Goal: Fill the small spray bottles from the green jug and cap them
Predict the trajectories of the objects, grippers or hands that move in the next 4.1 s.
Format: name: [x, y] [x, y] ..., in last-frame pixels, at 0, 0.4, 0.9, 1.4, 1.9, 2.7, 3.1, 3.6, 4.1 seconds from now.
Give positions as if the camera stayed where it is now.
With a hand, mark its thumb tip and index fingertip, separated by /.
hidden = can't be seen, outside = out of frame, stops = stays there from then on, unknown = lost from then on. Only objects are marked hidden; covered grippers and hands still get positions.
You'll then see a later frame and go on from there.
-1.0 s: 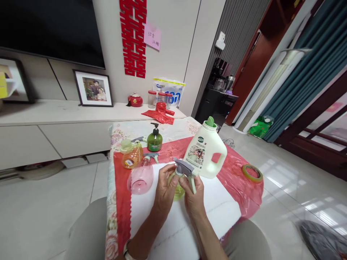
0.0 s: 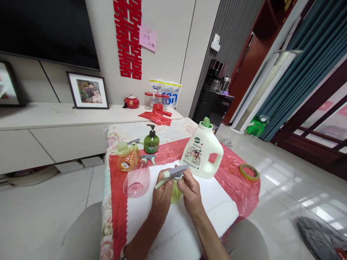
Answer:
grey trigger spray head: [176, 172] [174, 170] [177, 167] [178, 167] [179, 169] [182, 169] stops
right hand: [178, 180]/[175, 171] [175, 180]/[177, 170] [177, 180]/[176, 170] [178, 179]/[176, 170] [175, 180]/[176, 171] [176, 180]/[177, 173] [177, 180]/[177, 173] [176, 180]/[178, 172] [177, 183]/[181, 167]

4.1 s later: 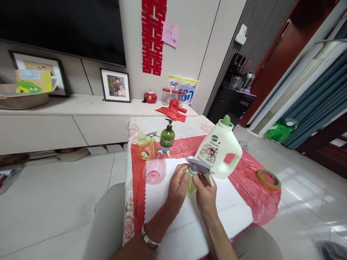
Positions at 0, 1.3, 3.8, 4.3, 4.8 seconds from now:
yellow-green spray bottle: [190, 185] [228, 192] hidden [244, 141] [244, 141]
grey trigger spray head: [198, 166] [249, 176] hidden [241, 132] [241, 132]
left hand: [187, 172]/[191, 166] [197, 178]/[209, 184] unknown
right hand: [193, 177]/[197, 163] [214, 202]/[219, 176] unknown

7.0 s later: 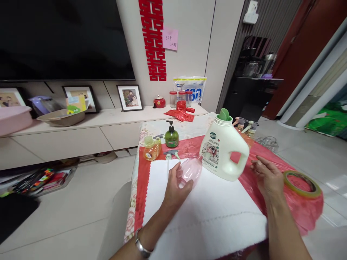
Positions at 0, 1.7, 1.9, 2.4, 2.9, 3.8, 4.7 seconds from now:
pink spray bottle: [190, 171] [192, 178] [194, 179] [196, 177] stops
pale green detergent jug: [223, 148] [220, 148] [221, 149] [240, 147] [271, 185] [256, 184] [253, 180]
left hand: [191, 180]/[180, 164] [195, 185]/[189, 165] [196, 184]/[187, 164] [197, 188]/[188, 164] stops
right hand: [256, 162]/[257, 157] [236, 153]/[235, 152] [235, 149]/[235, 150] [257, 151]/[261, 150] [309, 179]/[298, 168] [285, 175]/[275, 163] [278, 170]/[268, 159]

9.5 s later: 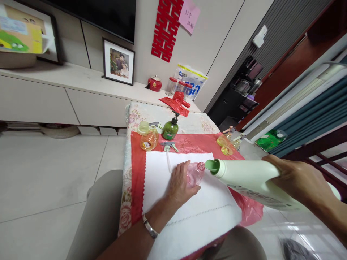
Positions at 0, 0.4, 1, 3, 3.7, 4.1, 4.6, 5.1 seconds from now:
pink spray bottle: [195, 174] [195, 174] [195, 174] [196, 177] [158, 179] [153, 176] [174, 173] [190, 179]
grey trigger spray head: [169, 146] [169, 146] [169, 146] [169, 146] [169, 146] [165, 144] [237, 124] [215, 153]
pale green detergent jug: [253, 183] [253, 183] [253, 184] [232, 161] [239, 159] stops
left hand: [195, 186]/[191, 161] [195, 186]/[191, 161] [196, 186]/[191, 161] [201, 190]/[193, 163] [163, 187]/[153, 162] [157, 184]/[146, 161] [177, 185]/[169, 161] [195, 193]/[187, 165]
right hand: [272, 177]/[263, 168] [272, 177]/[263, 167] [272, 177]/[263, 168] [241, 167]/[244, 168] [189, 159]/[188, 159] [162, 143]/[166, 142] [234, 132]/[227, 136] [215, 163]/[208, 157]

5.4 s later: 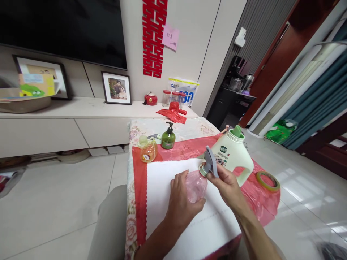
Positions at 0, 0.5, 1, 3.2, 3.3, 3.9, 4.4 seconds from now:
pink spray bottle: [196, 186] [200, 188] [204, 187] [248, 153] [248, 153] hidden hidden
grey trigger spray head: [210, 162] [216, 165] [216, 160] [254, 149] stops
dark green pump bottle: [168, 139] [168, 139] [168, 139] [168, 139] [168, 139] [171, 134] [185, 181]
left hand: [198, 198]/[189, 172] [204, 197]/[194, 174] [216, 206]/[206, 174] [175, 143]/[161, 132] [175, 143]/[161, 131] [176, 140]/[168, 131] [189, 187]/[182, 172]
right hand: [206, 173]/[203, 166] [208, 174]/[208, 168] [225, 175]/[216, 165] unknown

